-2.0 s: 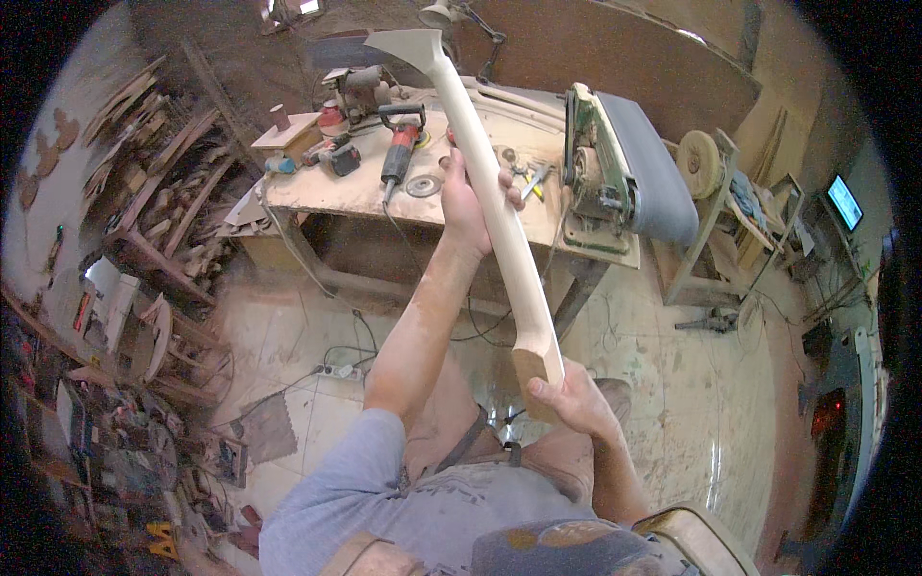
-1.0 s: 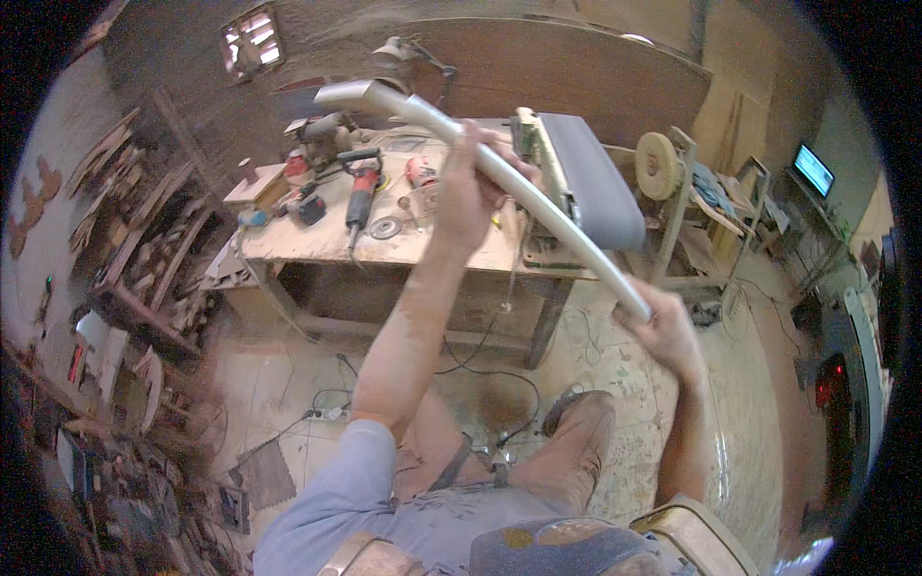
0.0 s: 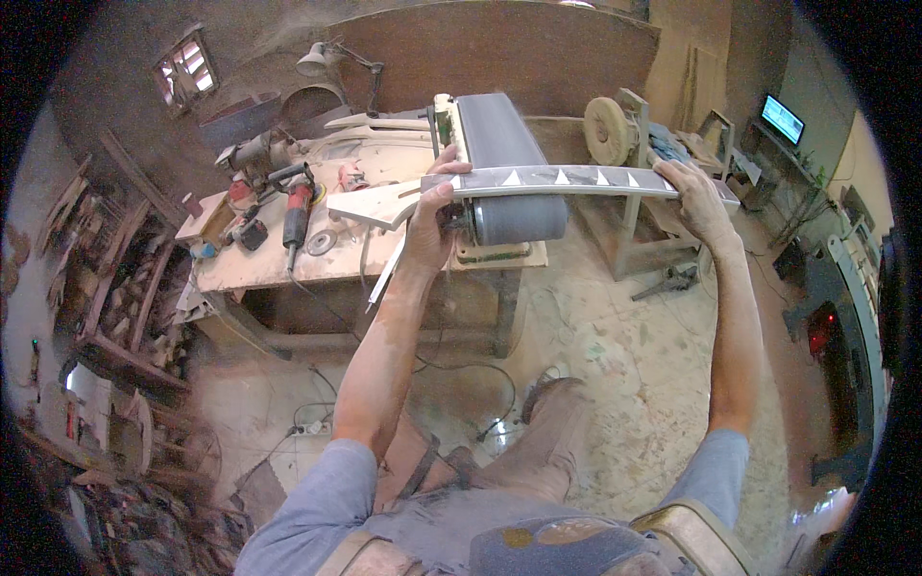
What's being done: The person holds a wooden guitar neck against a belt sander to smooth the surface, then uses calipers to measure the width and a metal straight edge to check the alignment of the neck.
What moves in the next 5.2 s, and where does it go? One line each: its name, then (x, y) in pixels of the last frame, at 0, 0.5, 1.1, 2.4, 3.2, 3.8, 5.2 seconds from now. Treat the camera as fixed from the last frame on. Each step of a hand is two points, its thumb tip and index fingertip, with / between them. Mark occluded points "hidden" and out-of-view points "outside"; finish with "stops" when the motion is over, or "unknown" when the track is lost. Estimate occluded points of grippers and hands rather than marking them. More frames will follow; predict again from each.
wooden guitar neck: (536, 180) (531, 183) (548, 174) (545, 176) (540, 176) (515, 184) (466, 185)
left hand: (440, 179)/(465, 158) (388, 142)/(396, 171) (433, 176)/(433, 158) (428, 175)/(424, 166) (428, 170)/(411, 175) (396, 193)/(407, 179) (339, 197)/(335, 200)
right hand: (677, 191)/(659, 169) (687, 199)/(677, 177) (681, 179)/(671, 154) (671, 176)/(666, 152) (669, 175)/(666, 156) (653, 207)/(648, 166) (616, 176)/(605, 156)

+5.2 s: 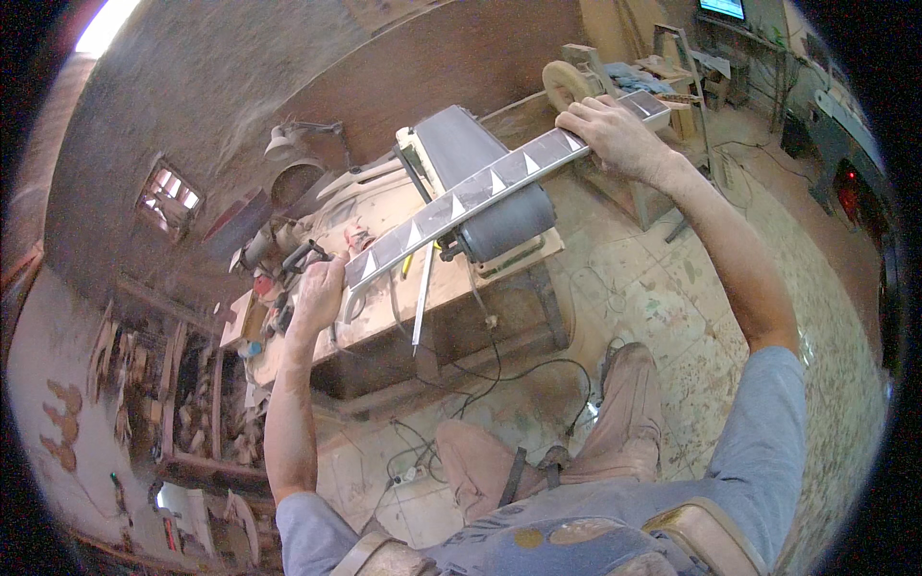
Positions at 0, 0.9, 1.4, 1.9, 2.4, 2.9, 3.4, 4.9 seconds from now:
wooden guitar neck: (449, 210) (431, 219) (500, 183) (439, 214) (411, 226) (401, 234) (395, 235) (412, 201)
left hand: (345, 266)/(343, 269) (314, 270)/(315, 266) (394, 234)/(393, 216) (336, 255)/(329, 248) (314, 305)/(326, 296) (301, 293)/(299, 279) (291, 297)/(290, 277) (154, 332)/(168, 311)
right hand: (584, 137)/(564, 124) (559, 140)/(542, 124) (629, 120)/(611, 106) (585, 124)/(571, 110) (619, 156)/(599, 136) (571, 150)/(549, 126) (567, 149)/(545, 127) (640, 253)/(621, 231)

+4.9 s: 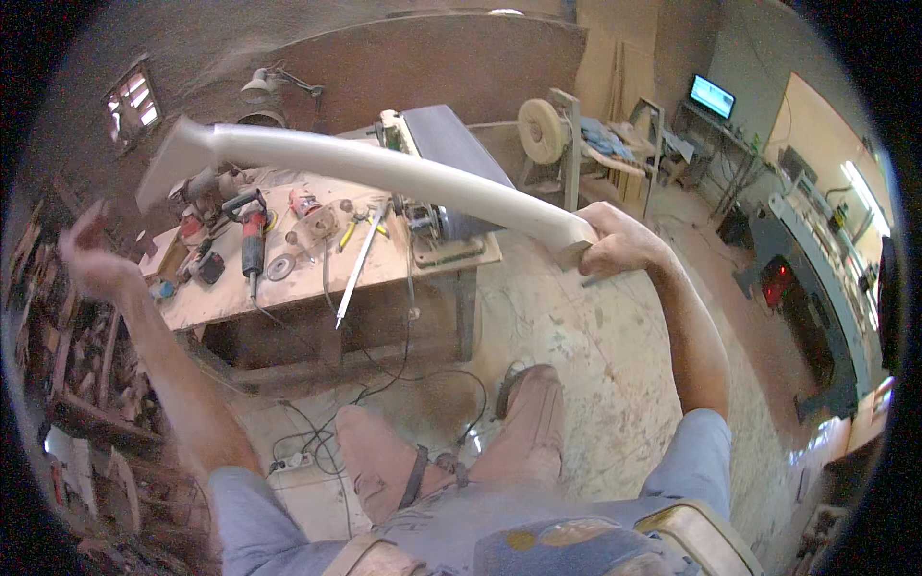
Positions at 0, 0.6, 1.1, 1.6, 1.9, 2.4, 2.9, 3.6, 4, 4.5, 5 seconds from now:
wooden guitar neck: (392, 171) (354, 177) (369, 180) (376, 125) (429, 116) (511, 181) (504, 173) (513, 167) (513, 169) (500, 169) (477, 179)
left hand: (85, 229)/(107, 209) (289, 173)/(323, 153) (424, 273)/(414, 197) (410, 230)/(436, 230) (402, 229)/(408, 235) (429, 223)/(411, 208) (371, 174)/(353, 194) (385, 170)/(373, 168) (379, 173)/(362, 176) (374, 175)/(346, 187) (345, 200)/(346, 188)
right hand: (583, 270)/(569, 250) (513, 314)/(489, 290) (516, 310)/(449, 322) (481, 340)/(432, 338) (535, 205)/(542, 149) (591, 169)/(587, 159) (604, 168)/(598, 153) (619, 160)/(616, 144) (610, 166)/(612, 148) (607, 162)/(602, 146) (585, 172)/(583, 154)

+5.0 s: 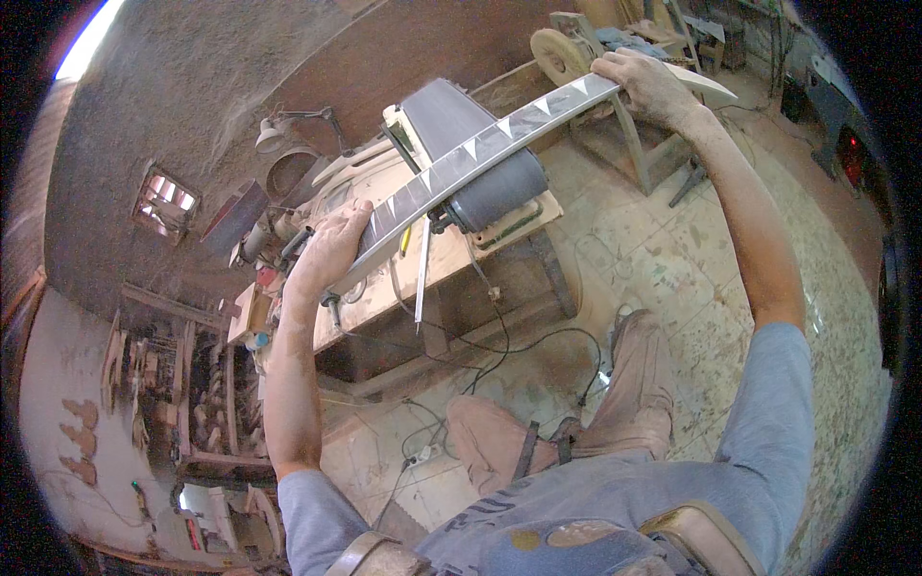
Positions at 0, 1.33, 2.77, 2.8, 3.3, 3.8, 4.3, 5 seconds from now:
wooden guitar neck: (494, 144) (461, 156) (426, 179) (422, 182) (416, 197) (424, 195) (423, 187) (616, 188)
left hand: (369, 220)/(370, 205) (307, 271)/(306, 250) (266, 282)/(267, 288) (262, 285)/(263, 287) (291, 280)/(290, 294) (294, 269)/(298, 294) (287, 260)/(286, 285) (510, 426)/(552, 396)
right hand: (613, 90)/(601, 71) (606, 99)/(574, 81) (547, 124)/(515, 105) (545, 127)/(512, 106) (577, 133)/(533, 112) (581, 142)/(539, 121) (570, 135)/(531, 100) unknown

